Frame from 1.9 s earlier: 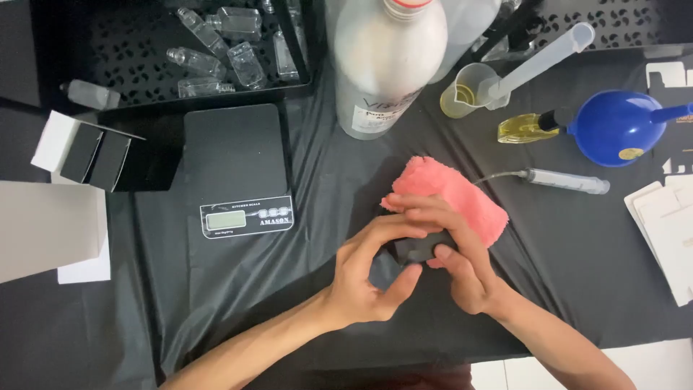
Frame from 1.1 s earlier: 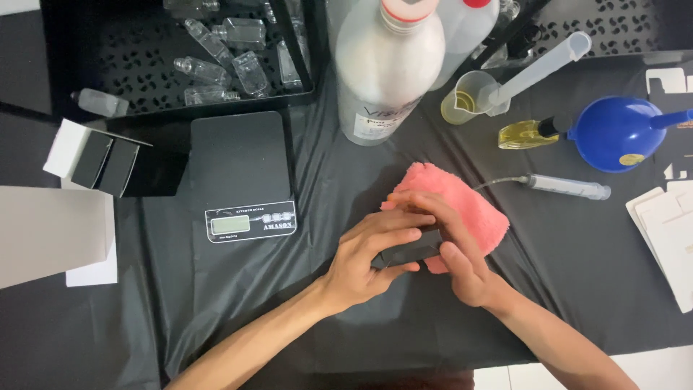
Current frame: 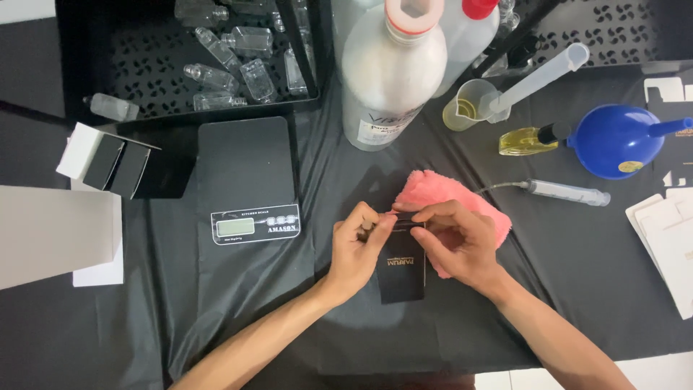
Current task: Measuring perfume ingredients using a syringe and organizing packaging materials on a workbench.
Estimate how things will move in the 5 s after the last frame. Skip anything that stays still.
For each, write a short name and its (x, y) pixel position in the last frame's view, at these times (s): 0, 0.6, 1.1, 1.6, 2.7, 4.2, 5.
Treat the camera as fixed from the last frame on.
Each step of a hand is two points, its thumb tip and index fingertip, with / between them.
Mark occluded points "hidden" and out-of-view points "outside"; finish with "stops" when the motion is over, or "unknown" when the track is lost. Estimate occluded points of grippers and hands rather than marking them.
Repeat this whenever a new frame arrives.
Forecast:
black perfume carton: (402, 263) (412, 269) (394, 250) (401, 224) (403, 218) (406, 213) (407, 210)
left hand: (389, 216)/(383, 233) (391, 216)/(388, 230) (357, 186)/(372, 209) (401, 231)/(403, 192) (405, 226)/(406, 202) (408, 237)/(403, 195) (402, 223)/(398, 194)
right hand: (407, 230)/(408, 219) (414, 219)/(409, 214) (407, 229)/(392, 219) (399, 234)/(407, 206) (415, 226)/(415, 206) (416, 230)/(425, 186) (403, 229)/(440, 174)

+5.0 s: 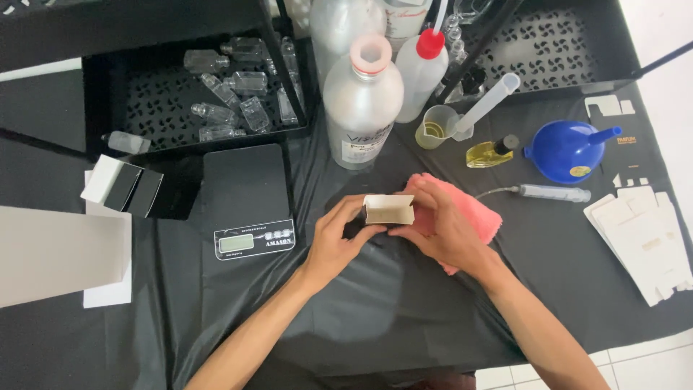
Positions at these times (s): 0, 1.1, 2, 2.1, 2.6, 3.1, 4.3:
black perfume carton: (386, 212) (382, 216) (409, 261) (407, 255) (406, 252) (403, 250) (392, 223)
glass bottle of yellow perfume: (486, 154) (492, 148) (479, 199) (471, 197) (452, 206) (464, 174) (488, 189)
black perfume cap: (506, 144) (511, 136) (440, 201) (438, 212) (436, 195) (433, 178) (504, 153)
left hand: (383, 225)/(377, 199) (393, 226)/(388, 206) (392, 262)/(418, 237) (392, 259)/(415, 235) (393, 259)/(413, 230) (385, 253)/(411, 227) (393, 238)/(391, 211)
right hand: (385, 230)/(409, 179) (497, 144)/(539, 114) (473, 206)/(481, 185) (460, 209)/(469, 186) (446, 213)/(444, 195) (466, 159)/(465, 169) (532, 165)/(465, 132)

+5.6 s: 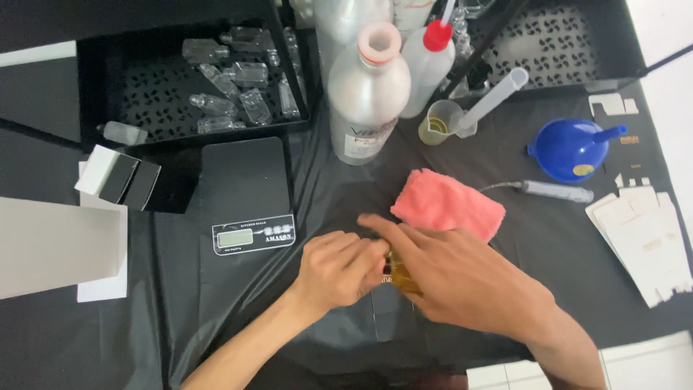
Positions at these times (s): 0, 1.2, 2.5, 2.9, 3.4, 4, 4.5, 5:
black perfume carton: (394, 309) (419, 305) (383, 233) stops
glass bottle of yellow perfume: (404, 274) (516, 142) (515, 190) (506, 189) (513, 191) (528, 194) (523, 194) (513, 193)
left hand: (381, 257)/(381, 248) (403, 329)/(412, 277) (399, 257)/(387, 223) stops
right hand: (409, 280)/(367, 224) (482, 142)/(516, 61) (494, 178)/(540, 146) (475, 183)/(533, 143) (494, 184)/(539, 147) (511, 184)/(544, 160) (517, 187)/(540, 158) (496, 193)/(517, 164)

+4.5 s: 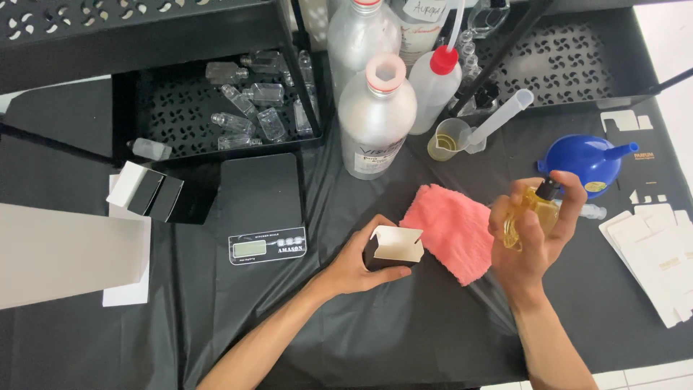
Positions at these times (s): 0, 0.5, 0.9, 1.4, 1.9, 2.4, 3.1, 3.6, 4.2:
black perfume carton: (392, 248) (393, 248) (393, 248) (395, 249) (390, 245) (394, 240) (384, 234) (384, 230) (385, 227)
glass bottle of yellow perfume: (532, 217) (522, 215) (517, 218) (508, 222) (485, 199) (435, 216) (382, 226) stops
black perfume cap: hidden hidden hidden hidden hidden (363, 238) (354, 224) stops
left hand: (409, 272)/(398, 240) (410, 273)/(399, 240) (410, 272)/(399, 241) (410, 273)/(399, 241) (409, 263)/(382, 234) (408, 248)/(371, 234) (396, 242)/(365, 216) (396, 238)/(364, 214) (394, 238)/(363, 220)
right hand: (525, 209)/(548, 181) (505, 214)/(525, 186) (508, 216)/(525, 189) (510, 247)/(535, 180) (509, 205)/(519, 160) (434, 231)/(446, 198) (384, 236)/(385, 213) (383, 236)/(389, 220) (384, 238)/(385, 219)

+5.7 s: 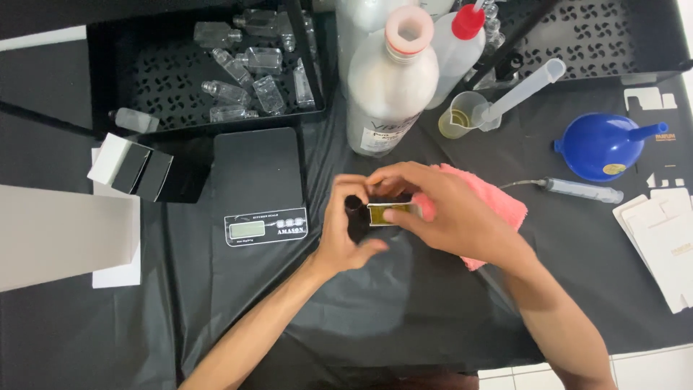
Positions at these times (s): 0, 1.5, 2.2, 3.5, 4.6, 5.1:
black perfume cap: (355, 209) (395, 216) (391, 212) (386, 209) hidden hidden
left hand: (384, 248)/(366, 203) (399, 223)/(399, 200) (403, 222)/(397, 198) (396, 218)/(398, 191) (393, 225)/(391, 215) (391, 226)/(383, 215)
right hand: (385, 216)/(370, 185) (417, 215)/(400, 198) (406, 213)/(398, 217) (389, 214)/(387, 207) (390, 217)/(395, 206) (390, 219)/(401, 207)

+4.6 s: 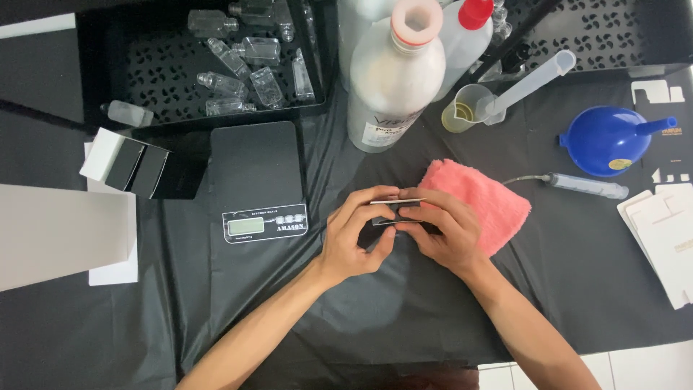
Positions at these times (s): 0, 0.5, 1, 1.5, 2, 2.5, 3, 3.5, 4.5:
left hand: (396, 224)/(395, 214) (394, 225)/(386, 214) (374, 216)/(382, 192) (377, 210)/(386, 195) (376, 214)/(391, 198) (376, 210)/(387, 193) (371, 225)/(388, 200) (366, 231)/(392, 203) (377, 210)/(388, 195)
right hand: (394, 216)/(399, 205) (393, 218)/(405, 205) (420, 213)/(421, 185) (407, 207)/(401, 195) (414, 205)/(400, 193) (410, 205)/(404, 194) (409, 214)/(400, 202) (425, 234)/(404, 208) (408, 214)/(401, 203)

